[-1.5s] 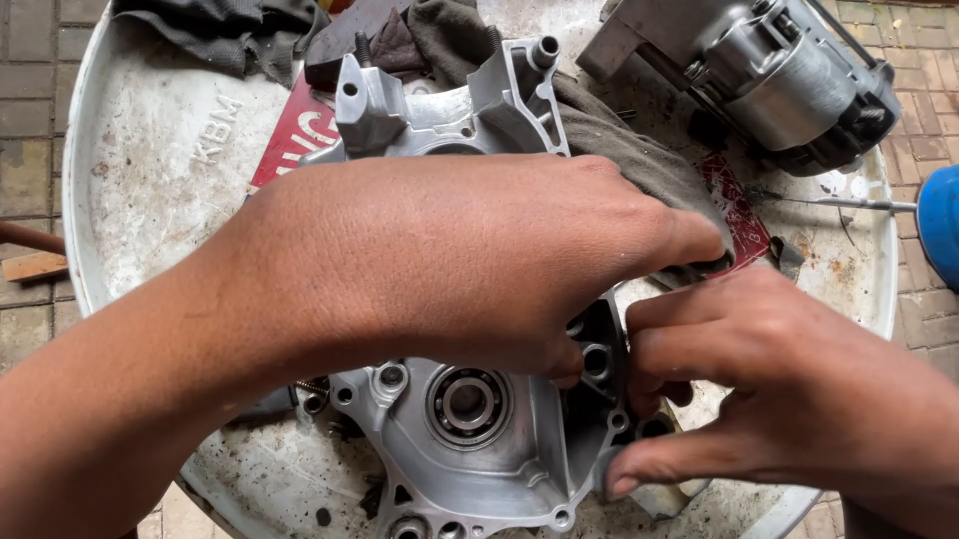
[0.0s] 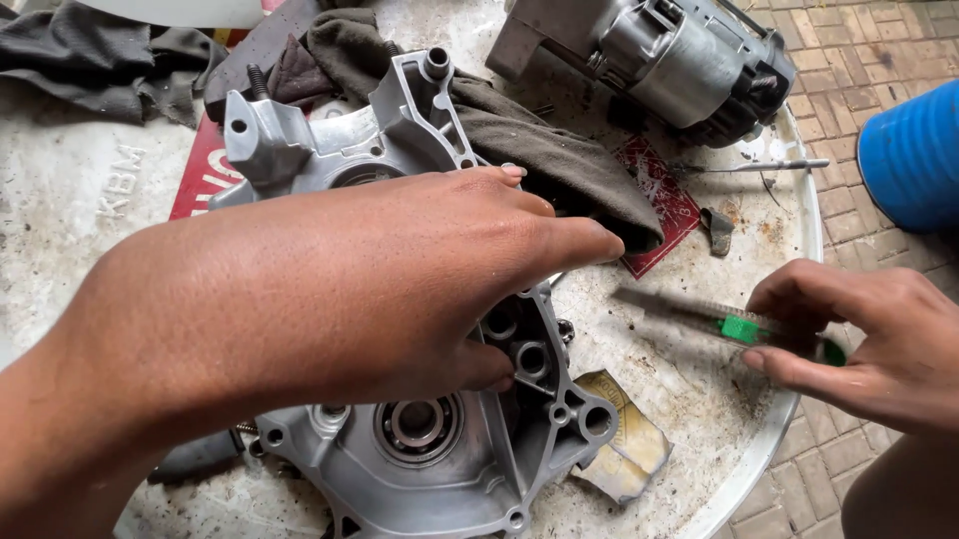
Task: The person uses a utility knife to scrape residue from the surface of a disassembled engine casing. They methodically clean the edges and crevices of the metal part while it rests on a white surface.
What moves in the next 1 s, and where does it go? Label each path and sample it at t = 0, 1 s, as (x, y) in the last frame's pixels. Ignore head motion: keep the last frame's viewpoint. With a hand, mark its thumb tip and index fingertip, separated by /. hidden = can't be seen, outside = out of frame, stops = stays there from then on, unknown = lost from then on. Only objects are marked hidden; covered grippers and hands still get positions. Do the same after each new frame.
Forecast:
utility knife with green slider: (730, 325) (701, 345)
left hand: (487, 395)/(609, 251) (499, 379)/(620, 244)
right hand: (747, 362)/(758, 326) (727, 371)/(696, 317)

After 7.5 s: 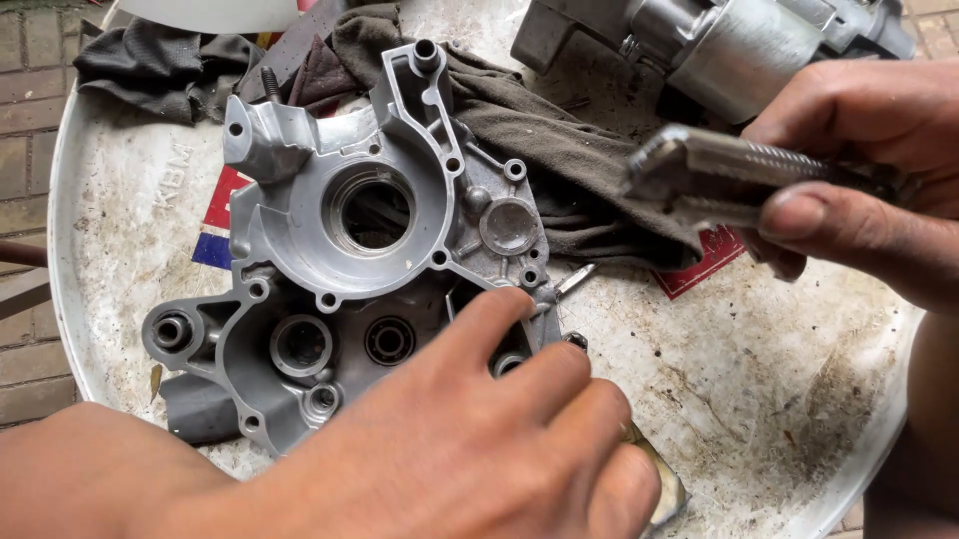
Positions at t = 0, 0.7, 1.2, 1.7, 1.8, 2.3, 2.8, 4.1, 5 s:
utility knife with green slider: (764, 174) (761, 303) (730, 248) (747, 205) (743, 207) (743, 207) (737, 211) stops
left hand: (633, 467)/(559, 487) (626, 462)/(562, 431) (726, 426)/(668, 433) (690, 468)/(702, 399) (669, 478)/(703, 414) (586, 436)/(634, 418) (537, 461)/(543, 477) (527, 420)/(543, 430) (627, 505)/(561, 500)
right hand: (778, 232)/(743, 212) (771, 338)/(741, 305) (729, 281)/(715, 254) (745, 235)/(736, 215) (744, 240)/(736, 220) (746, 242)/(733, 221) (733, 249)/(726, 230) (735, 252)/(725, 228) (730, 260)/(720, 231)

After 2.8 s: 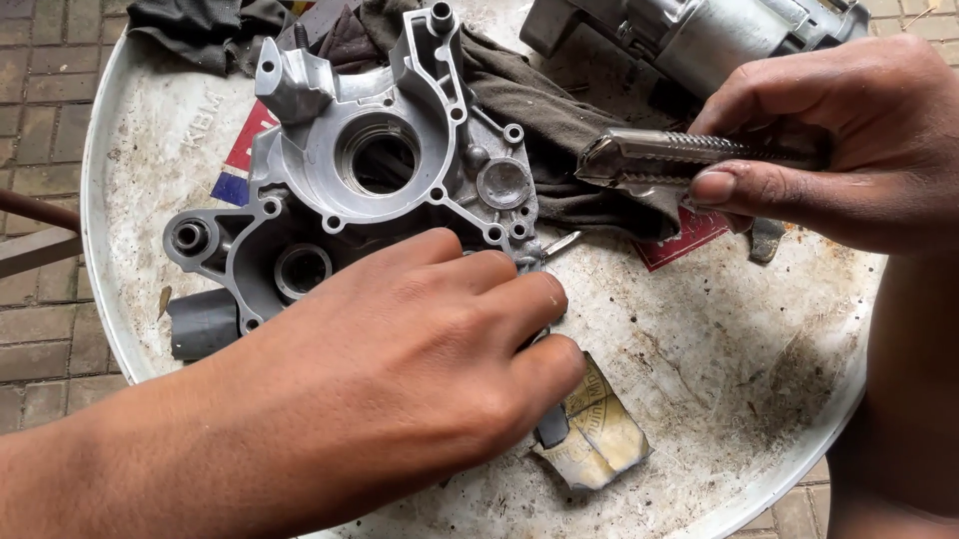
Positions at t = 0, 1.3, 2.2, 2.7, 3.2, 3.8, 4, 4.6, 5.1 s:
left hand: (502, 365)/(505, 373) (497, 332)/(511, 339) (581, 415)/(522, 412) (537, 385)/(524, 382) (574, 408)/(523, 385) (591, 404)/(523, 404) (590, 391)/(531, 393) (507, 384)/(500, 381) (533, 373)/(506, 349)

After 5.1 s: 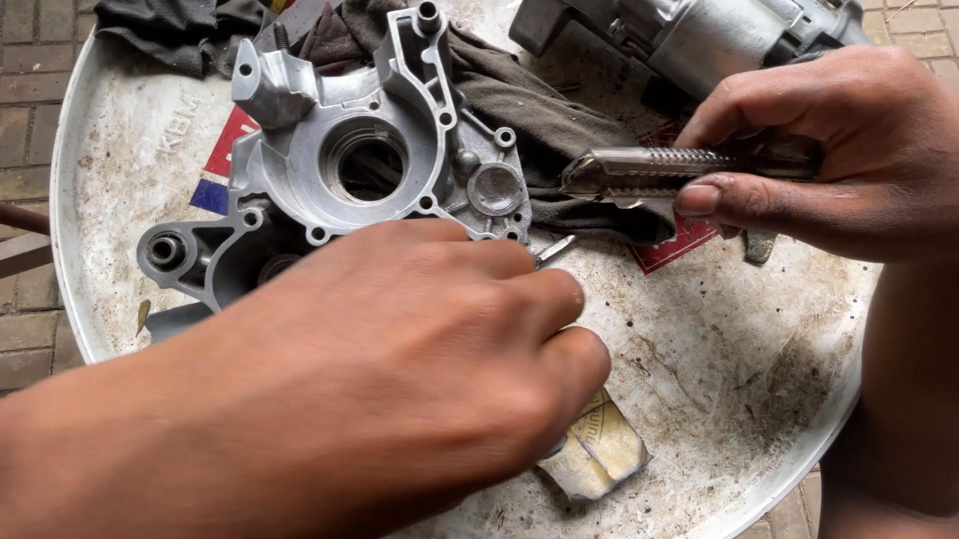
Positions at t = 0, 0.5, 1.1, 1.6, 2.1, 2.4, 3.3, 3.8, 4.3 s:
utility knife with green slider: (689, 168) (689, 167) (688, 167) (693, 171) (692, 172) (690, 171) (785, 136) (568, 424) (466, 395)
silver engine casing half: (357, 252) (357, 252) (357, 252) (357, 252) (357, 252) (357, 252) (360, 254) (391, 256) (400, 263)
left hand: (532, 391)/(504, 367) (701, 400)/(666, 401) (656, 420)/(630, 446) (597, 410)/(583, 443) (430, 369)/(460, 393) (535, 394)/(528, 412) (399, 81)/(345, 104) (434, 143)/(453, 151) (464, 221)/(476, 212)
right hand: (682, 211)/(677, 187) (676, 194)/(678, 183) (682, 204)/(679, 188) (683, 209)/(678, 185) (678, 204)/(680, 188) (679, 198)/(676, 183) (809, 214)/(724, 131) (633, 458)/(559, 360) (486, 404)/(468, 356)

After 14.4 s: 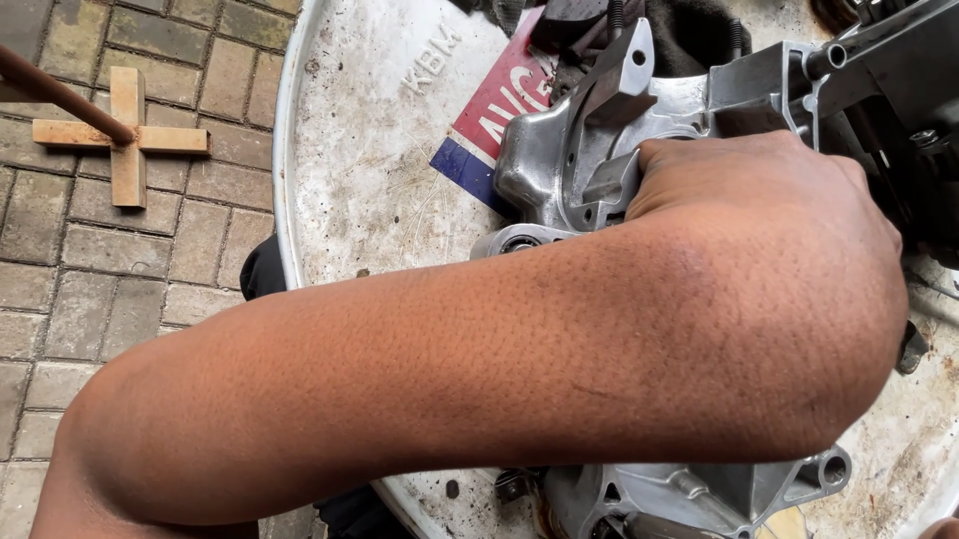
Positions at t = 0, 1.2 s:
left hand: (762, 372)/(785, 357) (664, 300)/(693, 336)

